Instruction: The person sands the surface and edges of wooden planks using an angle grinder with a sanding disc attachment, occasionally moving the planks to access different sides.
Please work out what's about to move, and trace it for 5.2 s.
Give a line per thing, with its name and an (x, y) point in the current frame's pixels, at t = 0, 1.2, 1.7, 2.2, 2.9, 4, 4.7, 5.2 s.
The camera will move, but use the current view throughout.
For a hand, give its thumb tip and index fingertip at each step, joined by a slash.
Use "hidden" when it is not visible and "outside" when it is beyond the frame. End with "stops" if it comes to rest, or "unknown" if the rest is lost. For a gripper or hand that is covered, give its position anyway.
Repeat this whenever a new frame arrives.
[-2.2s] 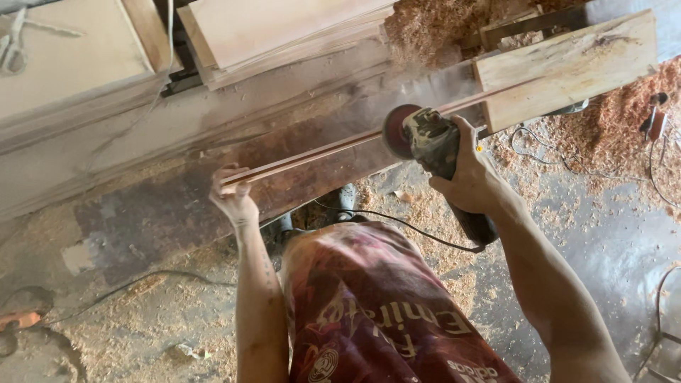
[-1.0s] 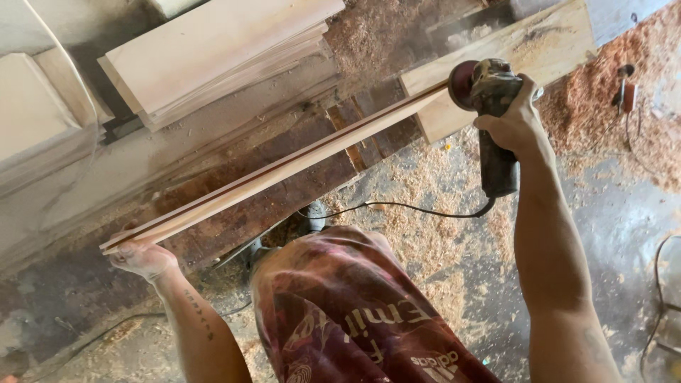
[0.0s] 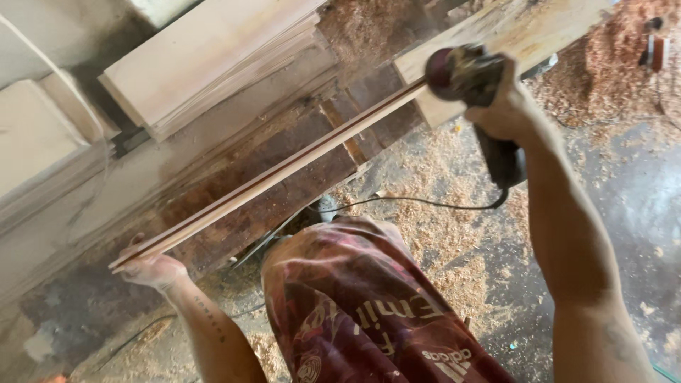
corded angle grinder: (482, 104) (499, 233) (474, 251) (475, 250) (480, 228) (253, 236) (278, 236) (346, 185)
light pinkish wooden plank: (289, 168) (304, 141) (300, 165) (316, 169) (317, 165) (283, 198) stops
left hand: (119, 261)/(132, 244) (238, 137)/(220, 155) (242, 146)/(224, 164) (299, 207)/(279, 176) (311, 201)/(325, 169) (304, 277)/(274, 256) (320, 266)/(284, 244) (383, 221)/(344, 195)
right hand: (474, 117)/(507, 58) (491, 231)/(528, 214) (467, 247)/(505, 232) (469, 249)/(507, 235) (477, 228)/(506, 210) (233, 235)/(236, 227) (266, 238)/(270, 229) (334, 183)/(335, 179)

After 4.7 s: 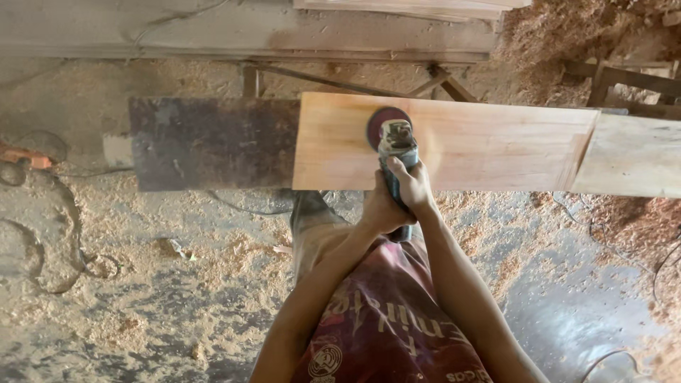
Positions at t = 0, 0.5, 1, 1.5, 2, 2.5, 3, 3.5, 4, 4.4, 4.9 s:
corded angle grinder: (397, 165) (481, 166) (506, 158) (423, 149) (371, 145) (338, 150) (379, 159) (436, 156) (416, 135) (398, 147) (488, 148)
left hand: (419, 217)/(389, 174) (489, 218)/(465, 171) (496, 210)/(480, 161) (431, 206)/(406, 156) (392, 196)/(360, 151) (376, 193)/(336, 154) (408, 207)/(373, 164) (454, 209)/(425, 163) (428, 189)/(402, 143) (424, 196)/(391, 150) (493, 202)/(466, 151)
right hand: (392, 160)/(389, 152) (480, 159)/(473, 153) (509, 150)/(498, 147) (420, 144)/(416, 140) (363, 141)/(362, 137) (327, 150)/(335, 138) (369, 157)/(371, 148) (433, 151)/(429, 143) (411, 131)/(408, 124) (391, 146)/(394, 135) (488, 139)/(479, 136)

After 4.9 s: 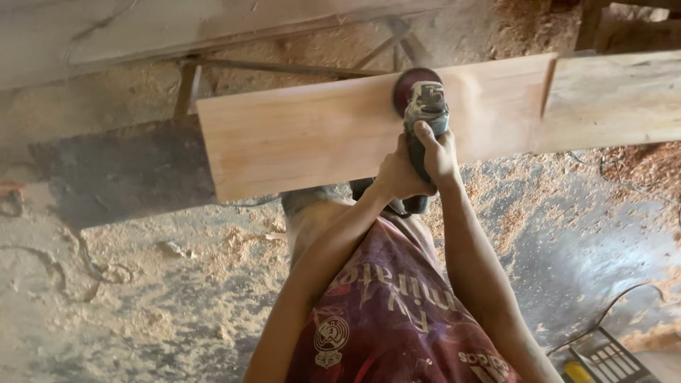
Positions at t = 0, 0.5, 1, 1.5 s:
corded angle grinder: (425, 132) (405, 114) (484, 116) (355, 146)
left hand: (434, 190)/(406, 136) (450, 160)/(418, 121) (481, 174)/(455, 123) (377, 198)/(345, 153)
right hand: (420, 125)/(415, 120) (408, 121)/(416, 108) (479, 110)/(471, 106) (343, 148)/(344, 135)

